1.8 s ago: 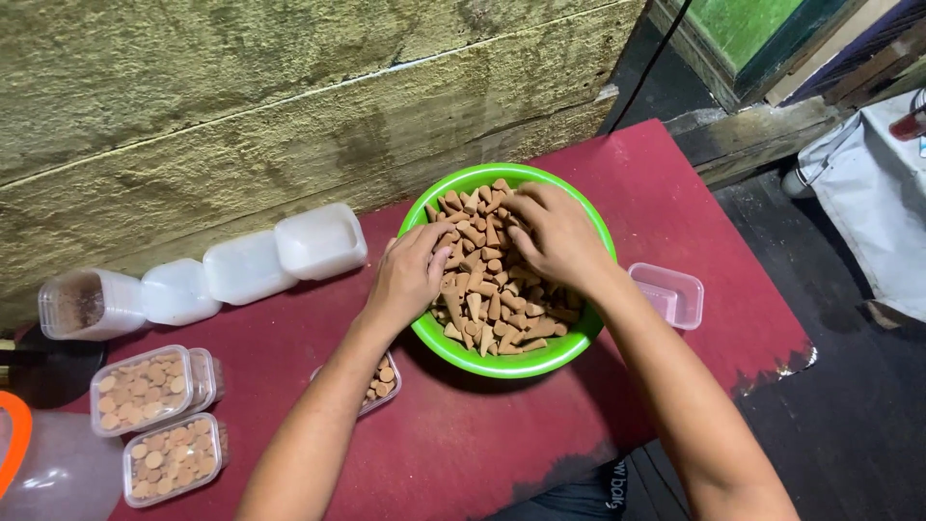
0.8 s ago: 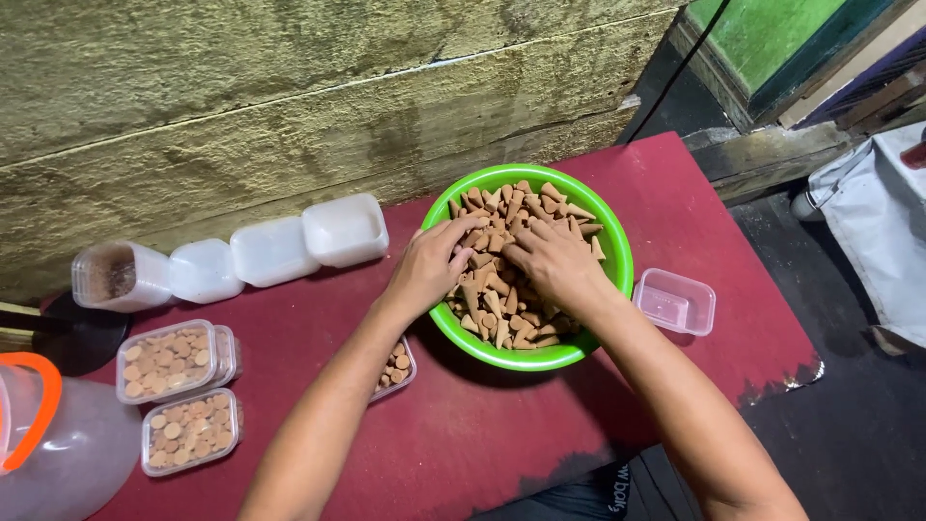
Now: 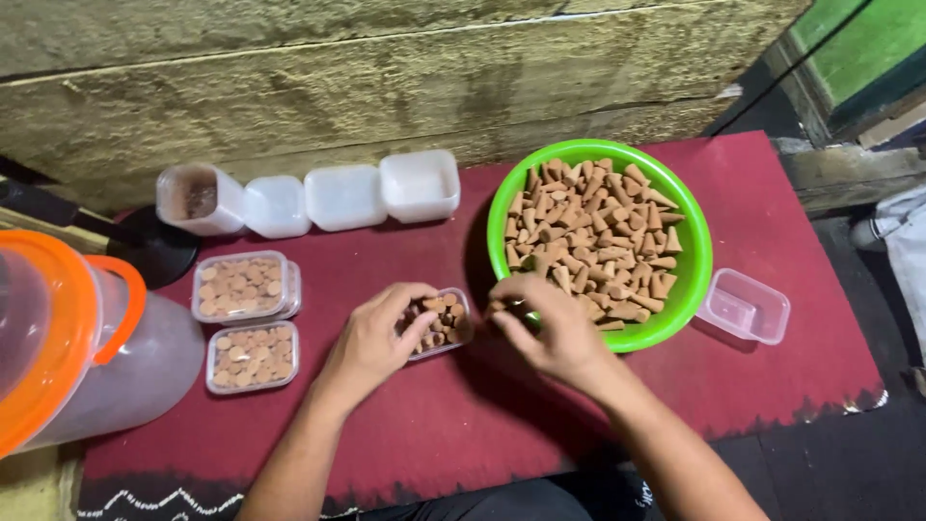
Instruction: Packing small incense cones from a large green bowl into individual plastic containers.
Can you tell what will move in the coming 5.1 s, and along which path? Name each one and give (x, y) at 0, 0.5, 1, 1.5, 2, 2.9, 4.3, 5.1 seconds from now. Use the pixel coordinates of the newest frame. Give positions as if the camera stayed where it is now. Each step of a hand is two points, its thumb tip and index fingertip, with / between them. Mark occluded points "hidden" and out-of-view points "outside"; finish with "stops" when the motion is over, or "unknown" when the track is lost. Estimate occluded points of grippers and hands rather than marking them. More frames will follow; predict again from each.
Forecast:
small brown incense cone: (496, 307) (433, 315) hidden hidden hidden hidden hidden hidden
left hand: (433, 317)/(438, 296) (419, 337)/(421, 330) (423, 336)/(425, 332) (409, 322)/(402, 330) (475, 280)/(497, 273) (588, 285)/(586, 269) (520, 204)/(516, 171) (510, 220)/(515, 171)
right hand: (492, 316)/(486, 293) (433, 330)/(435, 324) (432, 325)/(444, 328) (446, 328)/(453, 330) (601, 270)/(621, 284) (646, 228)/(651, 200) (577, 265)/(572, 253) (555, 216)/(546, 209)

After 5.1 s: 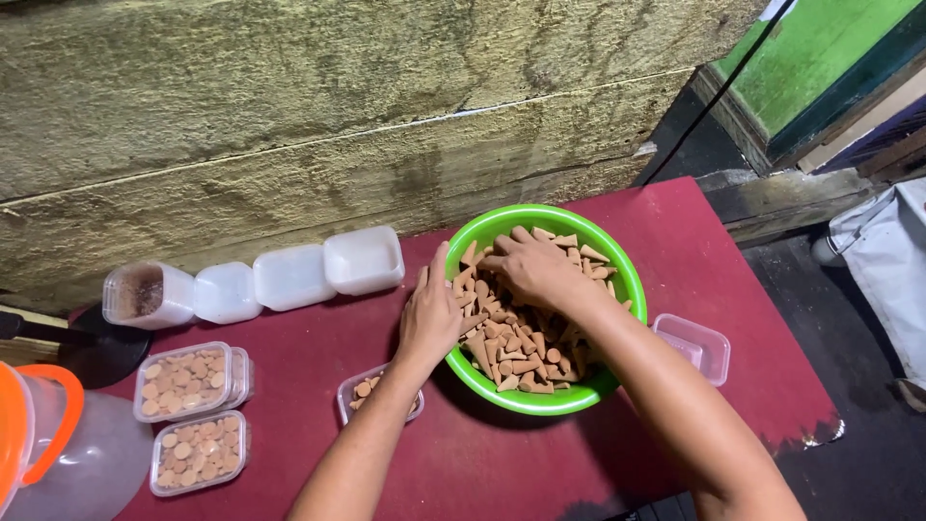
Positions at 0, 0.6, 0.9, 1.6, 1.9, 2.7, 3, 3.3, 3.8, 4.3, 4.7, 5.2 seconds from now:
small brown incense cone: hidden hidden hidden hidden (520, 256) (361, 376) (352, 416) hidden hidden hidden hidden hidden
small brown incense cone: hidden hidden hidden hidden (608, 293) (535, 318) (396, 409) (373, 409) hidden hidden hidden hidden
left hand: (446, 291)/(447, 244) (472, 291)/(481, 283) (529, 268)/(533, 261) (515, 261)/(515, 251) (513, 271)/(515, 262) (363, 383)/(366, 366) (357, 420)/(359, 412) (350, 427)/(351, 421) (343, 427)/(345, 423) (340, 429)/(342, 424) (354, 430)/(357, 425) (382, 429)/(383, 422)
right hand: (501, 276)/(493, 269) (583, 271)/(574, 243) (601, 272)/(598, 256) (592, 300)/(588, 281) (604, 294)/(611, 278) (550, 321)/(557, 298) (396, 421)/(395, 405) (374, 425)/(376, 413) (358, 439)/(361, 433) (365, 437)/(364, 430) (391, 418)/(386, 416) (393, 419)/(391, 418)

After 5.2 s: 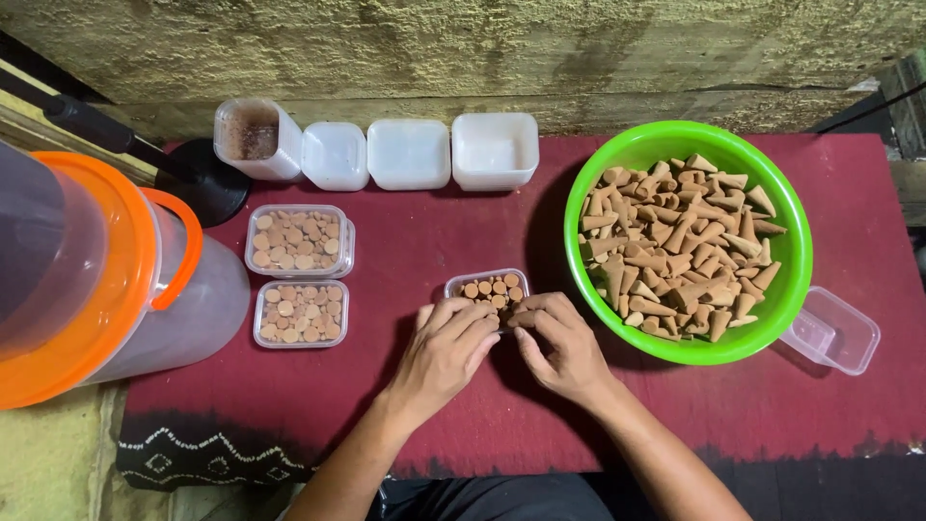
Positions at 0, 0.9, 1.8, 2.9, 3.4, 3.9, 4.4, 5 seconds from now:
small brown incense cone: hidden hidden hidden (636, 197) (572, 232) (457, 292) (470, 308) hidden
small brown incense cone: hidden hidden hidden hidden (732, 235) (554, 309) (507, 316) (504, 316)
left hand: (495, 335)/(496, 328) (510, 323)/(494, 329) (652, 290)/(649, 263) (639, 215)/(637, 197) (575, 251)/(586, 218) (460, 304)/(470, 279) (469, 319)/(477, 300) (463, 318)/(466, 315)
right hand: (516, 328)/(511, 326) (594, 354)/(583, 333) (735, 268)/(730, 260) (713, 246)/(700, 224) (739, 239)/(747, 222) (550, 321)/(549, 290) (515, 326)/(513, 316) (509, 324)/(509, 314)

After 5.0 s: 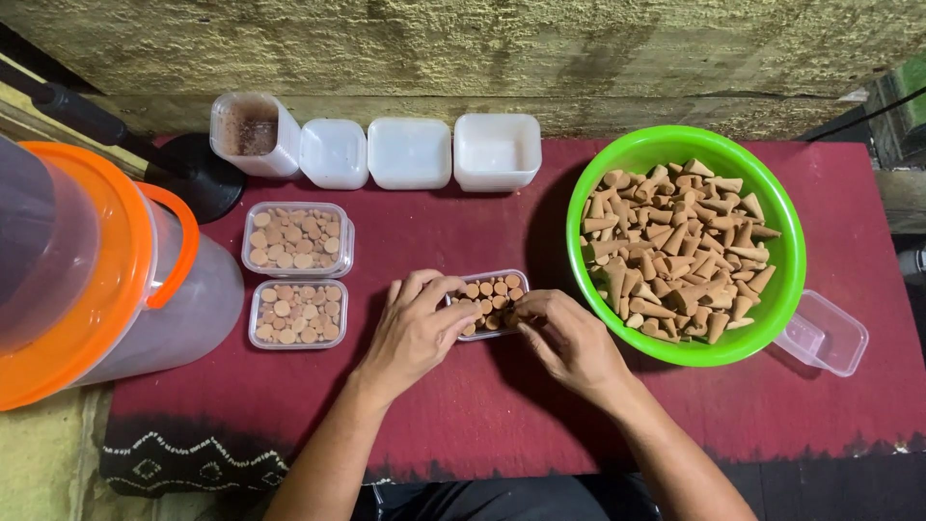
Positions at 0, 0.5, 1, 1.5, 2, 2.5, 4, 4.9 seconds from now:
small brown incense cone: (511, 317) (511, 309) (495, 316) (483, 325) hidden hidden hidden hidden
left hand: (467, 319)/(470, 316) (473, 320)/(466, 319) (456, 315)/(457, 300) (465, 330)/(476, 318) (448, 325)/(429, 353) (596, 235)/(600, 236) (621, 251)/(622, 242) (626, 231)/(636, 212)
right hand: (515, 325)/(516, 315) (514, 314)/(516, 303) (500, 322)/(500, 314) (494, 342)/(488, 334) (553, 353)/(548, 346) (741, 272)/(734, 264) (756, 265)/(774, 239) (738, 245)/(751, 223)

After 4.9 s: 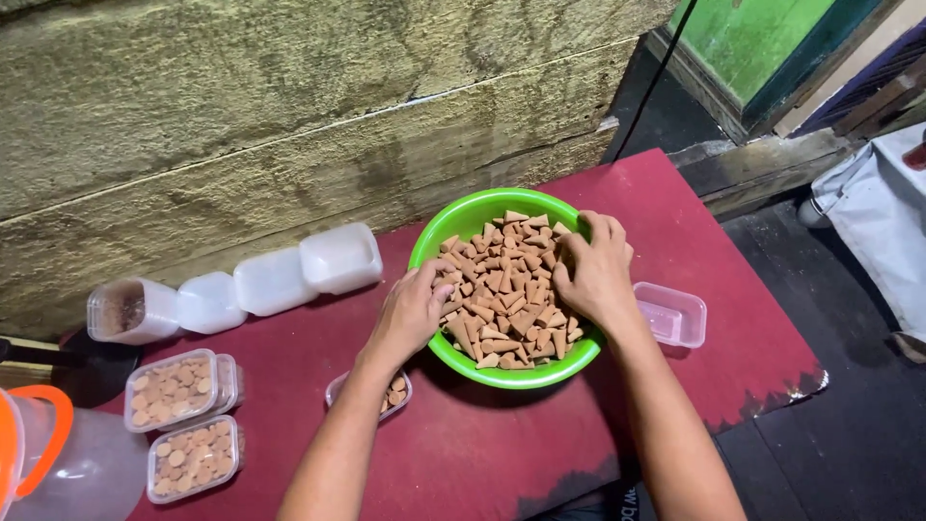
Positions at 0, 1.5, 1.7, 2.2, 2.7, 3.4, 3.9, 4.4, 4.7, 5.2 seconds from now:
small brown incense cone: hidden (446, 278) (447, 278) (385, 304) (317, 382) (331, 406) (335, 408) hidden hidden hidden
small brown incense cone: hidden (567, 278) (568, 269) (564, 269) (401, 356) (366, 395) (366, 398) (360, 400) stops
left hand: (449, 288)/(452, 270) (451, 287)/(452, 271) (451, 287)/(453, 271) (390, 323)/(381, 299) (323, 394)/(317, 377) (331, 420)/(330, 406) (334, 419)/(332, 414) (327, 420)/(331, 416) stops
right hand: (560, 266)/(563, 245) (568, 276)/(566, 266) (566, 270)/(558, 258) (563, 262)/(549, 245) (412, 361)/(403, 340) (370, 403)/(368, 397) stops

